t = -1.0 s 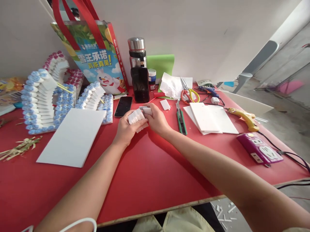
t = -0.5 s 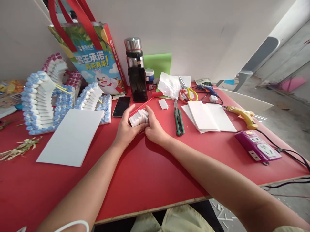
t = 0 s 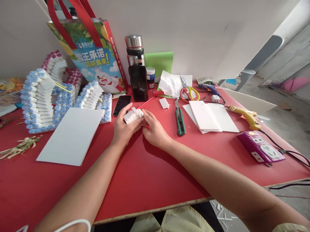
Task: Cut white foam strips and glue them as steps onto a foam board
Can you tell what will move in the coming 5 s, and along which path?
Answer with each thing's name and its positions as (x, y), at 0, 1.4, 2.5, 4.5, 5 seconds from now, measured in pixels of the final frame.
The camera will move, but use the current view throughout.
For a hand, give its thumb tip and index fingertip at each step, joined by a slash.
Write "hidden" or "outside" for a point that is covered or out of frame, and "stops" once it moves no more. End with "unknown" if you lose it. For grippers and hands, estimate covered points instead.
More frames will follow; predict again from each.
stack of small white foam strips: (134, 116) (139, 117) (137, 122) (128, 119) (132, 120)
left hand: (143, 118)/(132, 105) (148, 124)/(137, 102) (148, 124)/(146, 114) (132, 112)/(126, 104) (137, 114)/(132, 106)
right hand: (145, 128)/(139, 111) (150, 124)/(145, 112) (147, 127)/(144, 122) outside unknown

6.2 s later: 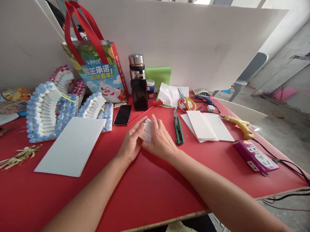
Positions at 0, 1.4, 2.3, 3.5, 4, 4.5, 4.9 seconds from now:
stack of small white foam strips: (147, 131) (158, 119) (154, 115) stops
large white foam board: (73, 145) (73, 145) (73, 145) (79, 141) (110, 150) (142, 159) (143, 157)
left hand: (144, 124)/(148, 118) (135, 121)/(138, 115) (142, 123)/(146, 127) (97, 137)/(67, 121) unknown
right hand: (145, 140)/(150, 116) (152, 126)/(158, 113) (150, 119)/(150, 107) (165, 126)/(162, 120) (165, 124)/(161, 118) (224, 113)/(223, 113) (239, 130)/(247, 133)

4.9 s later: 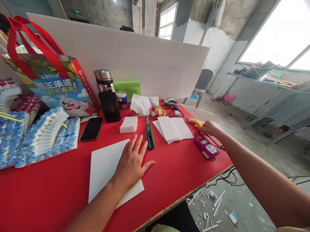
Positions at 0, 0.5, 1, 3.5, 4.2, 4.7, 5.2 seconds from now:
yellow hot glue gun: (197, 123) (212, 125) (238, 127) (183, 153) stops
stack of white foam sheets: (172, 129) (172, 129) (172, 129) (174, 125) (165, 112) (169, 120) (173, 116)

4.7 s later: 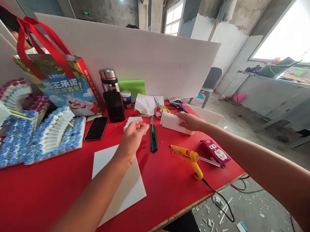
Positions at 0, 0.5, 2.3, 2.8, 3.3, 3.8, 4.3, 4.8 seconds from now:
yellow hot glue gun: (189, 158) (189, 158) (189, 158) (189, 158) (189, 158) (177, 133) stops
stack of white foam sheets: (174, 122) (180, 119) (170, 104) stops
left hand: (150, 123)/(145, 121) (175, 126)/(171, 113) (130, 152)/(134, 144) (130, 151)/(133, 144) (129, 151)/(130, 144) (125, 147)/(127, 142) (113, 144)/(115, 138) (124, 180)/(106, 151)
right hand: (180, 124)/(175, 117) (177, 131)/(173, 121) (172, 107)/(173, 106) unknown

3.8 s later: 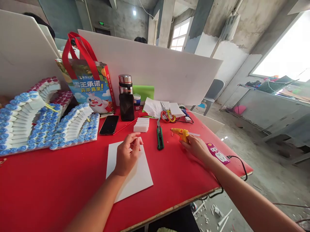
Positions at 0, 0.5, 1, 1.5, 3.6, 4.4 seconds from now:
large white foam board: (129, 168) (129, 168) (135, 168) (140, 166) (135, 184) (148, 168)
small white foam piece with dark stripe: hidden hidden hidden hidden (155, 129) (160, 124)
left hand: (140, 140)/(141, 136) (133, 135)/(133, 131) (135, 170)/(120, 144) (138, 152)/(128, 137) (133, 137)/(129, 146) (143, 156)/(139, 136)
right hand: (182, 142)/(189, 146) (175, 148)/(181, 152) (157, 133)/(162, 133) (149, 147)/(154, 144) (158, 127)/(151, 127) (163, 123)/(160, 120)

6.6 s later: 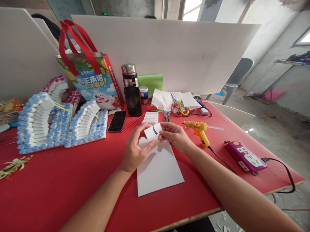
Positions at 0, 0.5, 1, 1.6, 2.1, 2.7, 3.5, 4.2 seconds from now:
large white foam board: (158, 164) (158, 164) (158, 164) (158, 164) (158, 164) (158, 164) (158, 164) (155, 155)
small white foam piece with dark stripe: (153, 132) (151, 132) (150, 137) (149, 136) (140, 132) (153, 140) (138, 129) (129, 125)
left hand: (154, 139)/(149, 124) (152, 138)/(146, 127) (153, 135)/(151, 134) (153, 139)/(150, 130) (149, 135)/(145, 131) (151, 141)/(156, 128) (141, 133)/(141, 123) (132, 126)/(134, 124)
right hand: (160, 132)/(158, 126) (158, 136)/(155, 126) (157, 136)/(158, 146) (158, 138)/(155, 135) (155, 144)/(154, 133) (159, 133)/(162, 139) (163, 178)/(160, 153) (151, 184)/(149, 155)

